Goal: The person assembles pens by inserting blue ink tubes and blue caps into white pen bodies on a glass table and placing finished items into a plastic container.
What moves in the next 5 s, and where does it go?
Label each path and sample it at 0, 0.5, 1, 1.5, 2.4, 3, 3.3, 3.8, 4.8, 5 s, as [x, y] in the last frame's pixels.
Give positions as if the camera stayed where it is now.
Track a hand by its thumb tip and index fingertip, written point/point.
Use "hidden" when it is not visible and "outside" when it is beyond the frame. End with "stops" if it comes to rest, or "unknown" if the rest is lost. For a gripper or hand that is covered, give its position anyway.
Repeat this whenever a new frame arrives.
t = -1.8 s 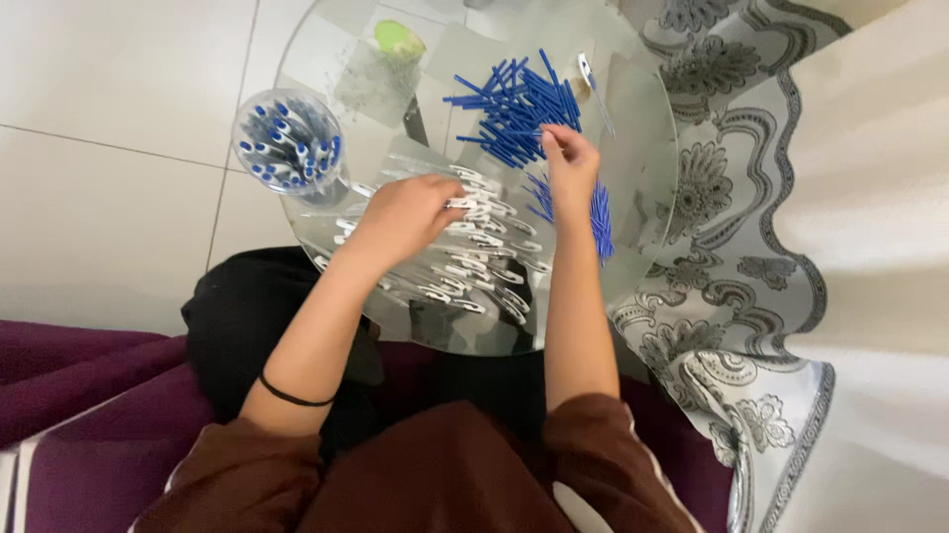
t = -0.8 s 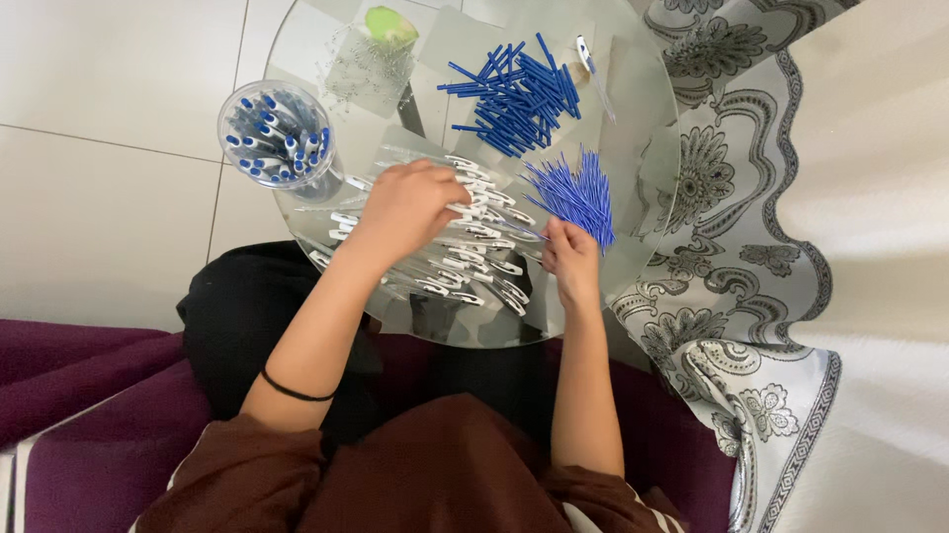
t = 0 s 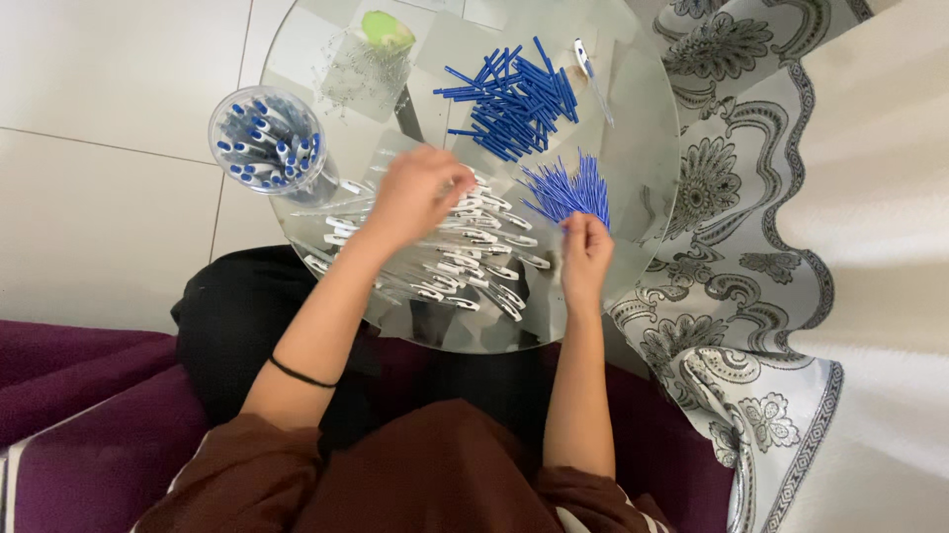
clear pen barrel with white clip: hidden hidden hidden hidden [484, 265] [492, 247] [468, 241] [442, 218] [440, 207] [441, 210]
dark blue pen plunger: hidden hidden hidden hidden [497, 263] [524, 245] [556, 240] hidden hidden hidden
thin blue ink refill: hidden hidden hidden hidden hidden hidden hidden [483, 222] [489, 204] [509, 216]
left hand: [468, 189]/[469, 188] [405, 94]/[401, 86] [300, 130]/[297, 131] [310, 125]/[290, 129] [503, 287]/[533, 207] [485, 246]/[492, 260] [474, 255]/[487, 252] [445, 223]/[446, 229] [445, 213]/[449, 211] [449, 222]/[453, 208]
right hand: [577, 210]/[561, 225] [577, 212]/[578, 215] [599, 218]/[594, 223] [596, 223]/[591, 228] [500, 256]/[497, 283] [528, 245]/[524, 252] [590, 239]/[567, 248] [624, 236]/[602, 244] [501, 203]/[497, 199] [534, 217]/[530, 219]

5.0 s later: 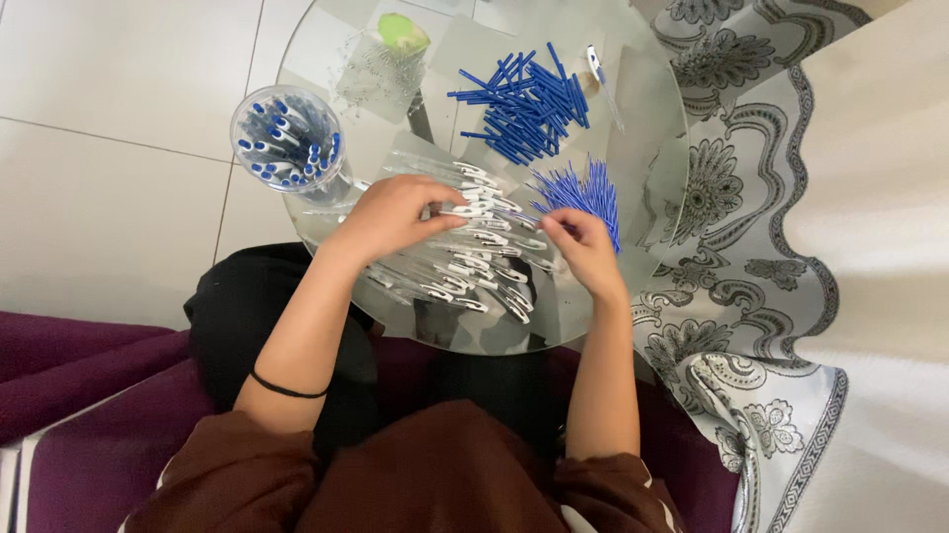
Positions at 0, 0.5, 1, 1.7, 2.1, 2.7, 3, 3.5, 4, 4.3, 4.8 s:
thin blue ink refill: [519, 218] [520, 230] [598, 222] hidden hidden hidden hidden hidden hidden hidden hidden
clear pen barrel with white clip: hidden hidden hidden hidden hidden hidden [558, 261] [469, 306] [456, 317] stops
clear pen barrel with white clip: hidden hidden hidden hidden hidden hidden hidden hidden hidden [287, 134] [251, 100]
left hand: [461, 223]/[464, 209] [492, 229]/[492, 203] [427, 108]/[426, 105] [372, 143]/[369, 132] [361, 154]/[366, 159] [469, 235]/[479, 234] [445, 205]/[434, 202] [380, 227]/[374, 220] [298, 143]/[287, 126] [308, 139]/[292, 124] [209, 86]/[195, 76]
right hand: [544, 219]/[540, 221] [544, 237]/[540, 239] [606, 217]/[605, 219] [584, 217]/[600, 219] [591, 217]/[605, 219] [591, 218]/[605, 218] [548, 242]/[555, 231] [474, 304]/[474, 294] [480, 314]/[480, 300] [477, 323]/[478, 306] [502, 292]/[511, 279]

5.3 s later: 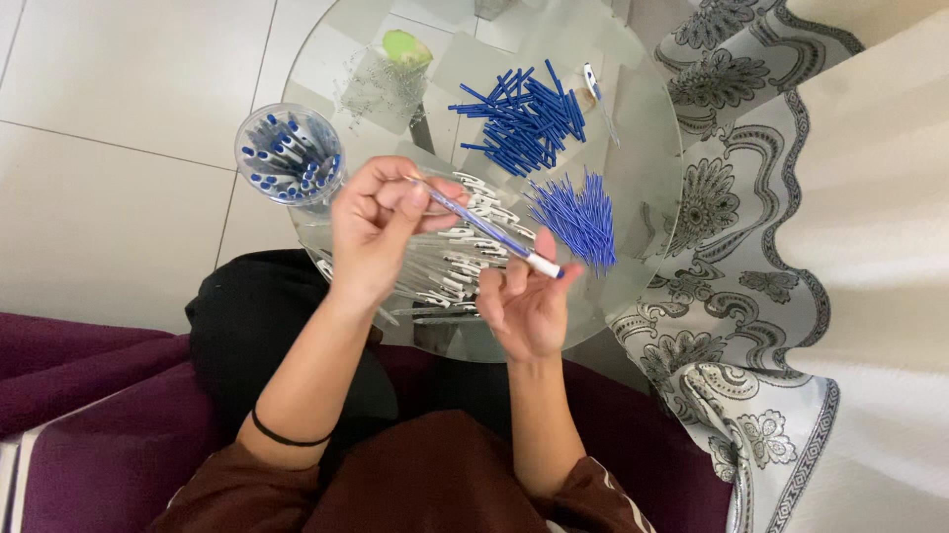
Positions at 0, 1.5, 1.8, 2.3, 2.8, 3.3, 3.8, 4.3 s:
clear pen barrel with white clip: [483, 225] [507, 250] [507, 247] [484, 243] [484, 236] [461, 218] [452, 209] [467, 211]
dark blue pen plunger: [558, 272] hidden hidden [540, 248] [526, 238] [507, 213] [498, 197] [513, 210]
left hand: [423, 187]/[420, 175] [482, 241]/[508, 232] [486, 242]/[512, 230] [494, 254]/[483, 237] [484, 240]/[476, 230] [459, 225]/[447, 229] [456, 214]/[443, 217] [464, 216]/[465, 206]
right hand: [574, 267]/[539, 227] [568, 236]/[547, 280] [570, 243]/[545, 275] [565, 245]/[554, 252] [546, 228]/[537, 252] [521, 210]/[517, 210] [511, 184]/[506, 202] [513, 192]/[519, 231]

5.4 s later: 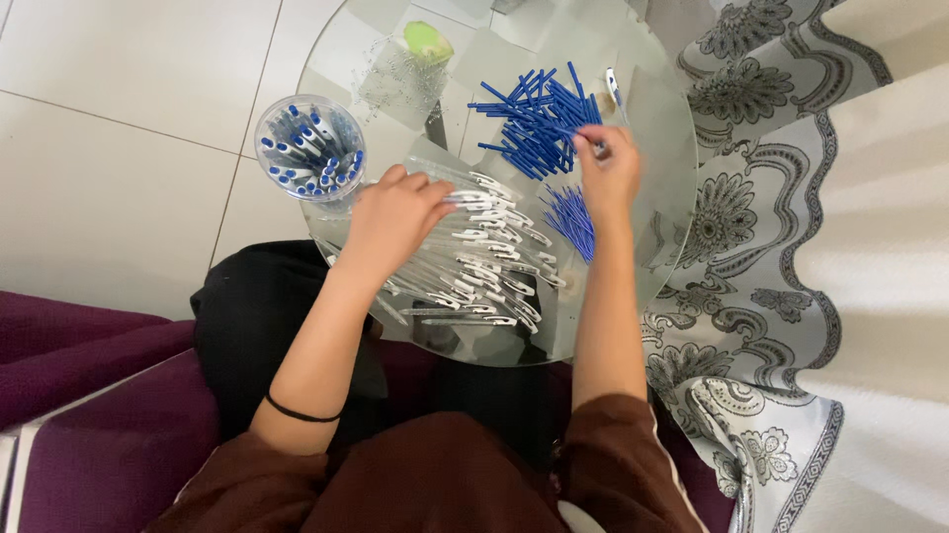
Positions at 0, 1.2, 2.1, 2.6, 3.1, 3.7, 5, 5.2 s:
thin blue ink refill: hidden [540, 254] [546, 244] [592, 235] hidden hidden hidden hidden
clear pen barrel with white clip: hidden hidden hidden hidden hidden [319, 127] [504, 254] [516, 239]
left hand: [452, 209]/[449, 195] [470, 215]/[473, 218] [524, 243]/[523, 242] [433, 107]/[435, 109] [337, 95]/[324, 95] [317, 110]/[305, 107] [538, 285]/[546, 205] [511, 246]/[518, 245]
right hand: [577, 136]/[579, 133] [570, 261]/[561, 258] [567, 254]/[562, 247] [599, 240]/[602, 234] [602, 241]/[616, 238] [641, 265]/[633, 269] [563, 250]/[544, 260] [571, 244]/[557, 245]

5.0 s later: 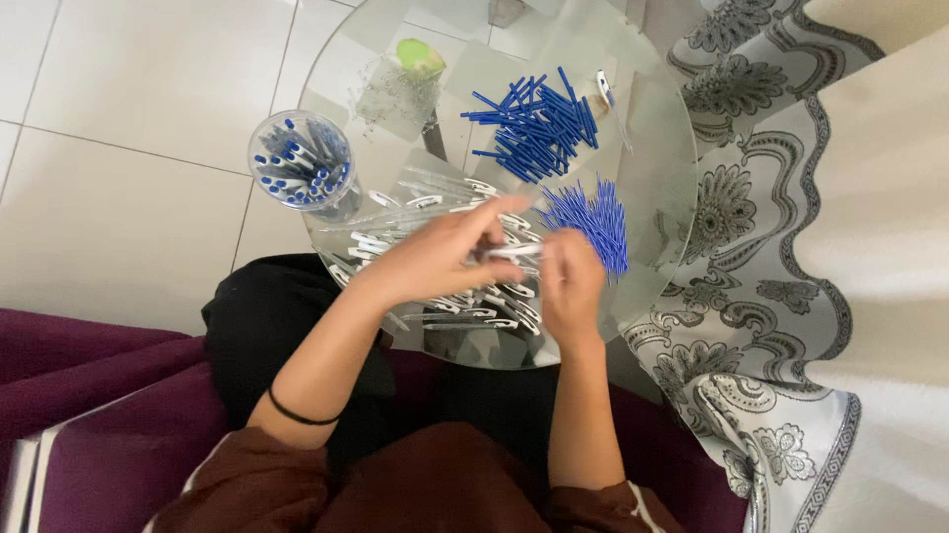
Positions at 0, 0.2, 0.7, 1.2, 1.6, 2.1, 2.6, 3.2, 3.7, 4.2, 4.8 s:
clear pen barrel with white clip: [492, 253] [504, 238] [468, 231] [449, 213] [475, 216] hidden hidden hidden hidden hidden hidden
dark blue pen plunger: hidden [554, 240] [582, 225] [543, 145] hidden hidden hidden hidden hidden hidden hidden
thin blue ink refill: hidden hidden hidden hidden hidden [514, 239] [522, 245] [530, 228] [594, 211] hidden hidden
left hand: [524, 281]/[529, 202] [498, 244]/[507, 243] [471, 244]/[482, 242] [455, 222]/[462, 212] [465, 227]/[468, 225] [457, 224]/[467, 227] [472, 251]/[472, 237] [489, 224]/[488, 221] [417, 108]/[424, 112] [348, 132]/[335, 120] [329, 143]/[318, 120]
right hand: [552, 246]/[535, 258] [559, 240]/[546, 242] [607, 227]/[590, 221] [549, 146]/[552, 142] [531, 186]/[500, 188] [536, 242]/[531, 235] [553, 247]/[546, 240] [555, 236]/[549, 228] [611, 213]/[605, 206] [614, 239]/[612, 230] [591, 244]/[588, 236]

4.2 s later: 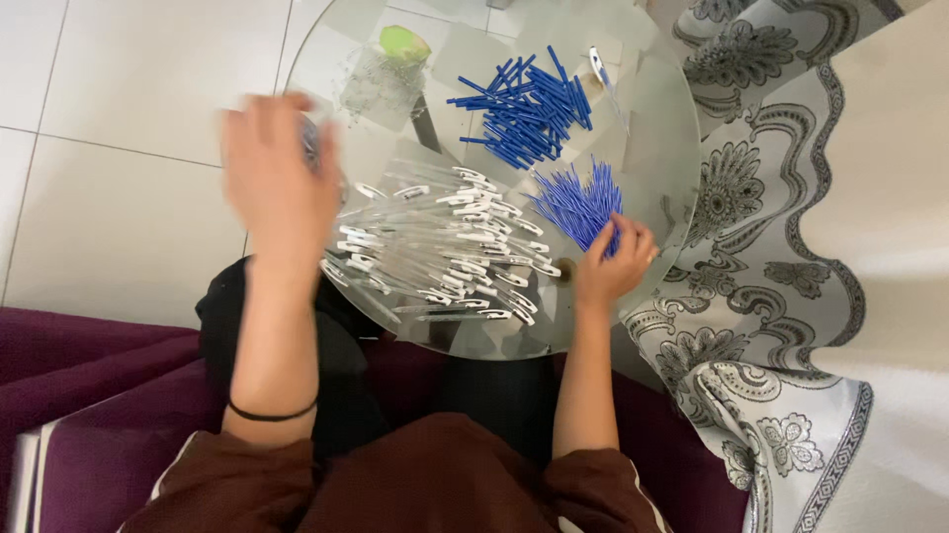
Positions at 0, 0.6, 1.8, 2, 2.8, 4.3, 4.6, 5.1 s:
clear pen with blue plunger: hidden hidden [465, 209] [467, 210] [480, 231] [479, 248] [476, 238] [489, 246]
left hand: [325, 124]/[311, 111] [312, 136]/[299, 113] [399, 165]/[389, 157] [409, 168]/[401, 160] [445, 224]/[440, 221] [448, 229]/[438, 263] [443, 227]/[431, 249] [490, 260]/[488, 244]
right hand: [613, 224]/[611, 215] [586, 230]/[582, 222] [561, 232]/[529, 253] [572, 243]/[538, 265] [572, 239]/[551, 266] [561, 252]/[555, 281] [560, 232]/[548, 288] [543, 230]/[530, 270]

